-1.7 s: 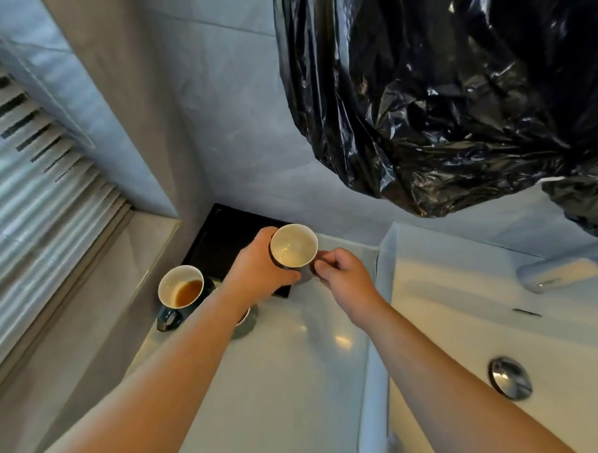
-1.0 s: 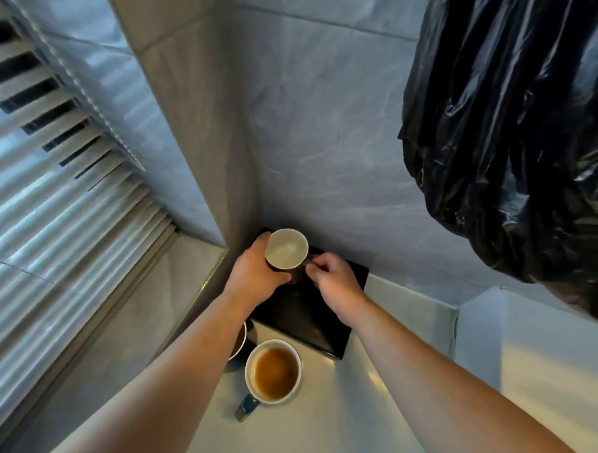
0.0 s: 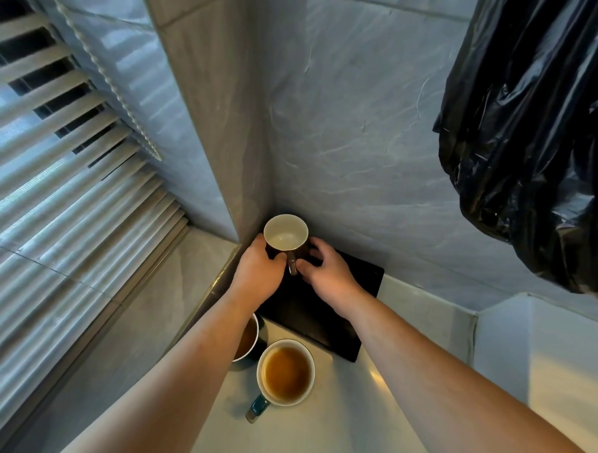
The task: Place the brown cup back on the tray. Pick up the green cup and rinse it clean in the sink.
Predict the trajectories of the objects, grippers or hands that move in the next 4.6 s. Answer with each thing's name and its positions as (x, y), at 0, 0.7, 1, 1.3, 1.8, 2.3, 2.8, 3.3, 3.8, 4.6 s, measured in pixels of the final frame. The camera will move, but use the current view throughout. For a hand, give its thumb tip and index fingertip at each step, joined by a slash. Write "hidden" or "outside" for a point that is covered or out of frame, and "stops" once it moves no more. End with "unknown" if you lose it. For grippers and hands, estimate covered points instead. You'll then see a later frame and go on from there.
green cup: (285, 373) (285, 373) (290, 358) (288, 362) (362, 441) outside outside outside outside outside
left hand: (280, 252)/(276, 236) (243, 364)/(250, 356) (262, 400)/(268, 403) (268, 404)/(271, 420) outside outside outside outside outside outside
right hand: (295, 260)/(304, 236) (308, 349)/(307, 316) (288, 397)/(300, 334) (286, 406)/(296, 343) outside outside outside outside outside outside

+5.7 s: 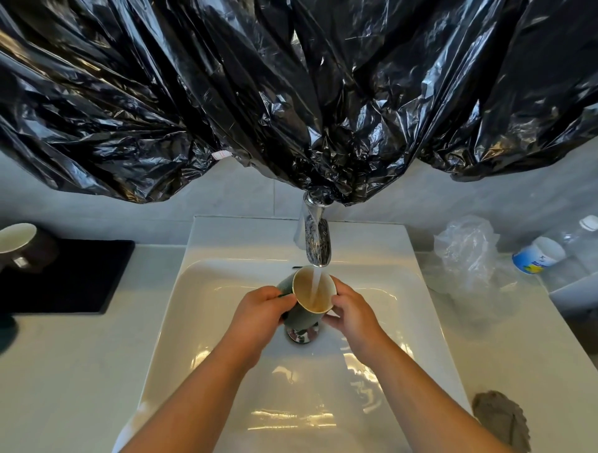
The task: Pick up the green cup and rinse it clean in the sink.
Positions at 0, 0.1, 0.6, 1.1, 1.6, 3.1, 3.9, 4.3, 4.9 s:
green cup: (309, 295) (306, 295) (306, 294) (313, 309) (306, 298) (316, 300) (312, 302) (308, 300) (314, 301)
left hand: (292, 297)/(289, 309) (292, 294)/(285, 309) (286, 295)/(280, 306) (295, 320)/(289, 324) (274, 307)/(282, 293) (307, 272)/(307, 284) (290, 295)/(296, 307) (293, 287)/(294, 302) (298, 284)/(295, 307)
right hand: (331, 299)/(310, 278) (326, 300)/(308, 281) (328, 299)/(309, 276) (326, 281)/(310, 302) (319, 292)/(309, 284) (326, 294)/(309, 277) (313, 292)/(310, 279) (315, 275)/(313, 274) (315, 276)/(316, 274)

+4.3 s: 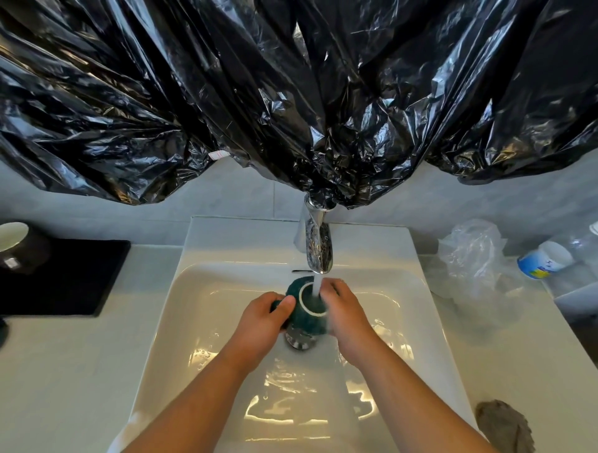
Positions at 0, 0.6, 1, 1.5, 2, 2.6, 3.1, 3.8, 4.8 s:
green cup: (308, 306) (314, 307) (318, 314) (320, 305) (332, 305) (321, 305) (305, 298) (309, 319) (309, 313)
left hand: (293, 292)/(294, 308) (298, 291)/(295, 313) (282, 292)/(305, 313) (297, 282)/(317, 308) (304, 284)/(329, 306) (300, 302)/(299, 318) (288, 290)/(275, 315) (303, 325)/(302, 293) (295, 283)/(310, 300)
right hand: (316, 280)/(314, 279) (316, 282)/(316, 279) (324, 285)/(316, 277) (336, 284)/(331, 277) (334, 284)/(348, 273) (337, 285)/(329, 290) (316, 287)/(308, 289) (313, 318)/(308, 312) (317, 306)/(316, 287)

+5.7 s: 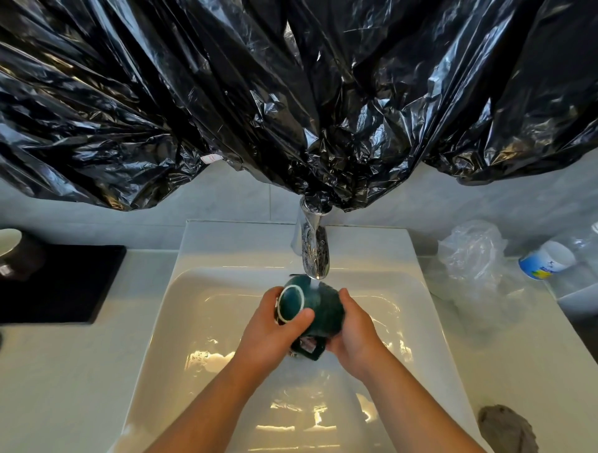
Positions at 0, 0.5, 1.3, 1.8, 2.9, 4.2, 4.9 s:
green cup: (311, 309) (308, 313) (306, 317) (302, 319) (289, 338) (287, 298) (336, 359)
chrome faucet handle: (318, 205) (318, 205) (316, 201) (316, 216) stops
left hand: (312, 304)/(295, 291) (318, 308)/(304, 296) (288, 292)/(291, 302) (283, 289)/(291, 300) (283, 332)/(277, 319) (270, 351)/(254, 264) (319, 418)/(320, 313)
right hand: (342, 291)/(313, 296) (330, 289)/(308, 293) (325, 225)/(316, 185) (323, 258)/(306, 224) (305, 318)/(292, 302) (315, 341)/(307, 250) (364, 310)/(328, 333)

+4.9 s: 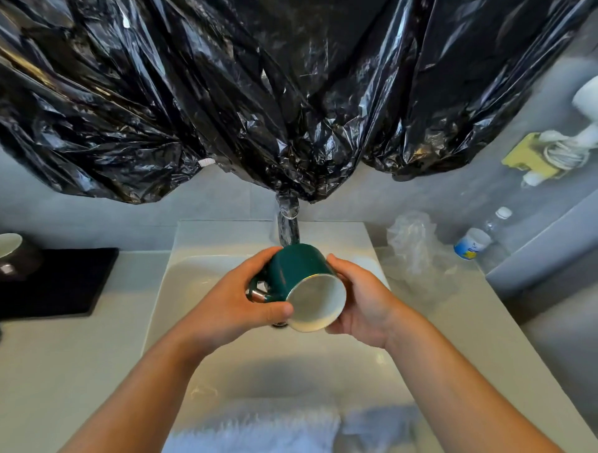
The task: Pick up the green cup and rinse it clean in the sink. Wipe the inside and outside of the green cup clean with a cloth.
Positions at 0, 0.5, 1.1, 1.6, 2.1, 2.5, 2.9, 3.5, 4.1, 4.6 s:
green cup: (306, 286) (331, 323) (342, 329) (339, 319) (288, 296) (275, 283) (296, 290) (295, 277) (276, 265) (290, 270)
gray cloth: hidden (461, 396) (456, 396) (508, 323) (363, 313) (324, 325) (319, 346) (314, 338) (307, 329) (303, 347)
left hand: (295, 312)/(294, 253) (323, 322)/(314, 306) (331, 328)/(329, 316) (332, 320)/(313, 302) (322, 310)/(300, 278) (298, 304)/(269, 270) (316, 325)/(278, 262) (260, 288)/(275, 277) (241, 279)/(256, 249) (256, 284)/(280, 244)
right hand: (324, 257)/(300, 276) (459, 360)/(456, 366) (455, 383)/(454, 391) (523, 322)/(512, 310) (349, 302)/(331, 293) (332, 315)/(358, 340) (307, 324)/(283, 314) (305, 292)/(292, 303) (318, 284)/(312, 270) (302, 302)/(290, 313)

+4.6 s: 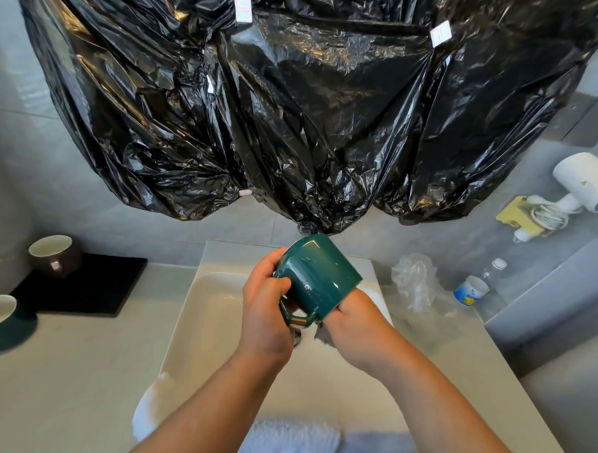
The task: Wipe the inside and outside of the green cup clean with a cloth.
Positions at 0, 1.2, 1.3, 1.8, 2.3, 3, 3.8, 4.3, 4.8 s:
green cup: (318, 276) (342, 277) (340, 276) (338, 274) (338, 266) (337, 259) (340, 255) (336, 264) (335, 262)
gray cloth: (324, 334) (341, 335) (342, 336) (334, 334) (330, 322) (332, 317) (334, 314) (332, 324) (325, 319)
left hand: (290, 285)/(312, 256) (325, 270)/(326, 246) (338, 267)/(337, 250) (336, 261)/(337, 258) (334, 238)/(336, 245) (320, 242)/(321, 234) (316, 237)/(329, 228) (326, 242)/(332, 245) (318, 245)/(328, 250)
right hand: (320, 309)/(310, 315) (332, 291)/(318, 282) (332, 297)/(319, 291) (330, 305)/(315, 283) (326, 299)/(318, 303) (328, 279)/(314, 257) (333, 275)/(321, 256) (334, 296)/(319, 297) (329, 287)/(315, 280)

